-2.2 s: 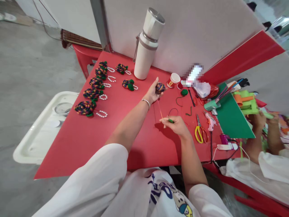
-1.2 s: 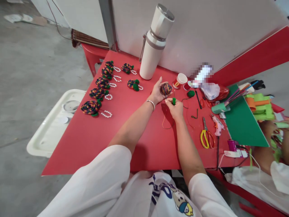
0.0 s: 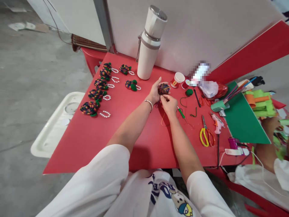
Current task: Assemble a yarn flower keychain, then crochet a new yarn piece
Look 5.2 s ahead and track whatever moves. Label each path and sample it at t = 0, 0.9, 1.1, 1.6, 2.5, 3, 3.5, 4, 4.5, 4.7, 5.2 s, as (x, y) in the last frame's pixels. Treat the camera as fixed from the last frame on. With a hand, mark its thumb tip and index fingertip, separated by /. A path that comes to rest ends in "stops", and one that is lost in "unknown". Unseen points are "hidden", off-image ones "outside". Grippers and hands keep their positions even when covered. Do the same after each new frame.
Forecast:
right hand: (161, 94)/(160, 97) (171, 95)/(169, 97) (182, 96)/(179, 98) (188, 95)/(185, 99) (173, 96)/(169, 99) (189, 93)/(186, 97) (170, 97)/(167, 103) (190, 94)/(186, 97) (171, 96)/(168, 100) (186, 94)/(181, 97) (181, 94)/(177, 94)

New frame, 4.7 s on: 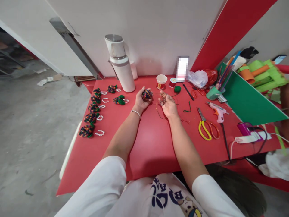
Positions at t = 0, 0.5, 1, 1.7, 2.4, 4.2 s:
multicolored yarn ball: (146, 95) (146, 95) (146, 95) (146, 95) (145, 95) (143, 84)
left hand: (144, 85)/(149, 89) (142, 84)/(148, 89) (143, 84)/(149, 89) (142, 83)/(149, 89) (143, 84)/(148, 89) (156, 102)/(158, 95)
right hand: (166, 93)/(164, 97) (164, 94)/(162, 95) (164, 94)/(164, 98) (154, 99)/(156, 102) (174, 91)/(173, 95) (160, 94)/(156, 97)

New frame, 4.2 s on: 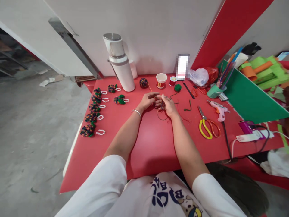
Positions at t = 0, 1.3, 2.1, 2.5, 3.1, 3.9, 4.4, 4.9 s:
right hand: (160, 93)/(156, 96) (171, 91)/(168, 93) (160, 109)/(158, 110) (164, 107)/(158, 113) (169, 94)/(167, 100) (172, 95)/(172, 98) (161, 108)/(161, 110) (172, 96)/(170, 97)

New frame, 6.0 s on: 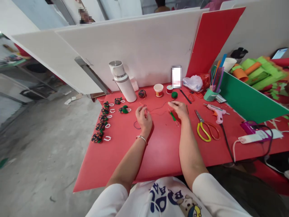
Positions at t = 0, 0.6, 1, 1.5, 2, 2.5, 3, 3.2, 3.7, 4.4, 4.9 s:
left hand: (148, 112)/(148, 109) (158, 109)/(157, 114) (158, 118)/(158, 117) (158, 124)/(160, 123) (154, 116)/(150, 117) (154, 114)/(154, 116) (155, 115)/(154, 117) (156, 115)/(155, 118) (154, 114)/(152, 116) (151, 112)/(150, 114) (150, 113)/(150, 114)
right hand: (167, 102)/(166, 104) (164, 106)/(166, 111) (157, 107)/(160, 113) (161, 103)/(159, 105) (149, 112)/(150, 113) (153, 107)/(153, 110) (153, 115)/(153, 115) (153, 113)/(155, 115) (168, 101)/(169, 100) (156, 112)/(157, 113) (152, 118)/(153, 119)

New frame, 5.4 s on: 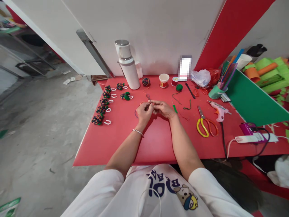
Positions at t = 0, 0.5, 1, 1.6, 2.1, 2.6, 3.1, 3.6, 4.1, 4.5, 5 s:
green-handled crochet hook: (175, 110) (175, 110) (175, 110) (175, 110) (175, 110) (175, 110) (175, 110) (175, 110) (175, 111) (174, 111) (167, 105)
right hand: (152, 107)/(148, 103) (152, 106)/(150, 106) (154, 106)/(147, 105) (152, 103)/(149, 104) (157, 100)/(155, 102) (159, 99)/(158, 101) (155, 103)/(153, 105) (156, 103)/(155, 105) (159, 101)/(157, 103) (173, 106)/(175, 107) (167, 106)/(169, 108)

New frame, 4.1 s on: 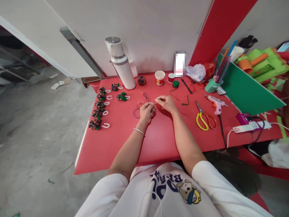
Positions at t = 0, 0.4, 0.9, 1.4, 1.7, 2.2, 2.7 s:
green-handled crochet hook: (174, 108) (174, 108) (167, 103) (161, 106) (161, 105) (157, 106) (168, 102)
left hand: (156, 102)/(154, 105) (156, 101)/(155, 104) (156, 101)/(154, 104) (154, 100)/(153, 102) (154, 100)/(153, 101) (150, 98)/(152, 102) (152, 98)/(153, 99)
right hand: (157, 99)/(156, 101) (171, 103)/(173, 103) (165, 103)/(167, 106) (159, 106)/(162, 106) (159, 106)/(162, 106) (158, 102)/(158, 103) (157, 95)/(152, 99)

